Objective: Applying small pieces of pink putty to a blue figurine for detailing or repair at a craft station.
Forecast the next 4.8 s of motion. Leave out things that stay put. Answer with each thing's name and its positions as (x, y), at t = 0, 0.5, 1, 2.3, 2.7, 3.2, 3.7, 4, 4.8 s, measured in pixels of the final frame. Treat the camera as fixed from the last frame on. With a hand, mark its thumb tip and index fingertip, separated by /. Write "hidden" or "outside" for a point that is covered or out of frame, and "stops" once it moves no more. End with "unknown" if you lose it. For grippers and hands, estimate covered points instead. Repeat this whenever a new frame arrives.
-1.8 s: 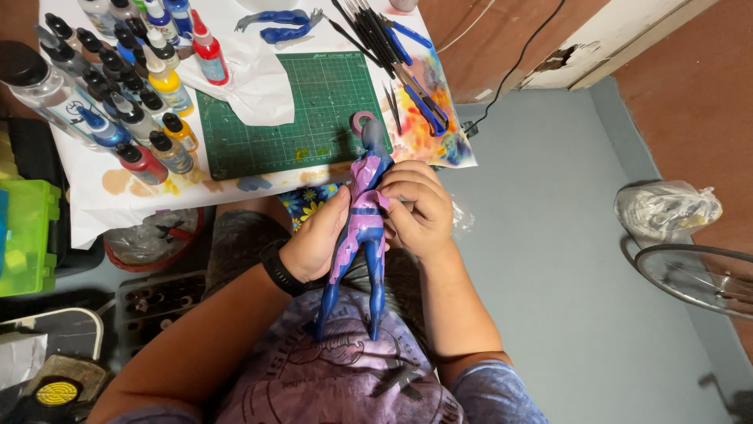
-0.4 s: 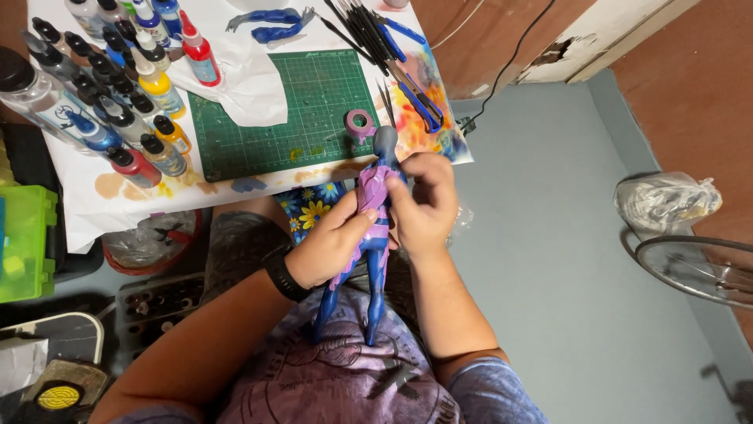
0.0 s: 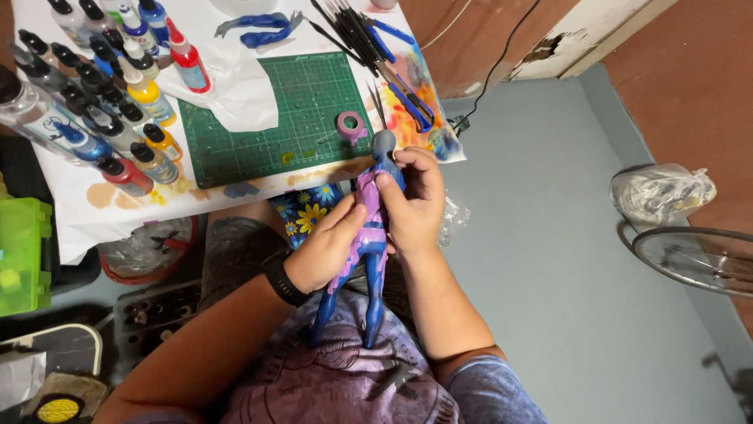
left hand: (363, 202)/(378, 182) (357, 206)/(382, 194) (362, 218)/(394, 205) (366, 221)/(389, 193) (373, 226)/(390, 191) (377, 221)/(385, 171) (376, 226)/(382, 176) (373, 233)/(373, 181) (376, 229)/(381, 180)
right hand: (380, 173)/(401, 156) (360, 213)/(408, 153) (367, 221)/(425, 167) (392, 225)/(441, 192) (388, 221)/(431, 190) (410, 208)/(410, 200) (410, 212)/(410, 206) stops

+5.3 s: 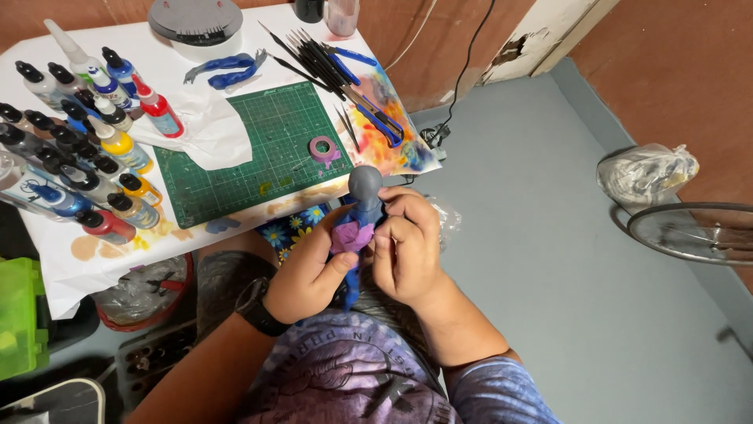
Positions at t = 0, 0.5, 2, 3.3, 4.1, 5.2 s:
blue figurine with pink patches: (354, 238) (346, 233) (351, 224) (357, 221) (352, 224) (357, 230)
left hand: (352, 248)/(352, 202) (342, 234)/(352, 200) (349, 245)/(336, 197) (359, 241)/(344, 193) (353, 237)/(348, 192) (358, 250)/(356, 208)
right hand: (383, 237)/(382, 235) (360, 252)/(361, 243) (375, 224)/(375, 222) (383, 220)/(380, 219) (386, 221)/(387, 215) (378, 223)/(399, 213)

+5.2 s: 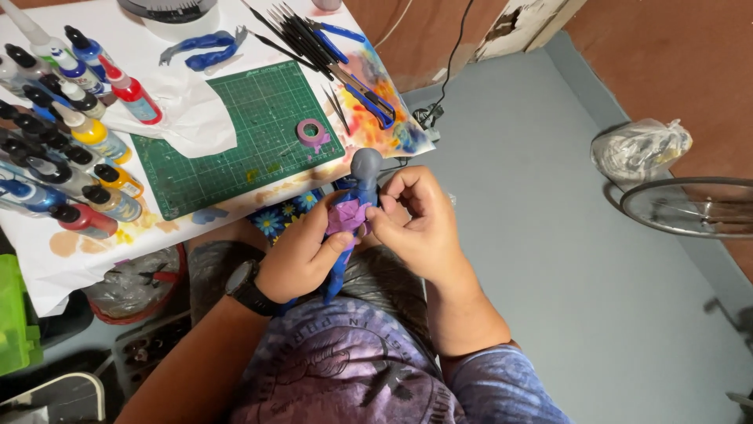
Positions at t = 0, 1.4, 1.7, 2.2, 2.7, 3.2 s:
right hand: (371, 207)/(393, 196) (376, 206)/(394, 202) (376, 213)/(398, 201) (380, 209)/(399, 197) (380, 213)/(401, 200) (389, 208)/(408, 201)

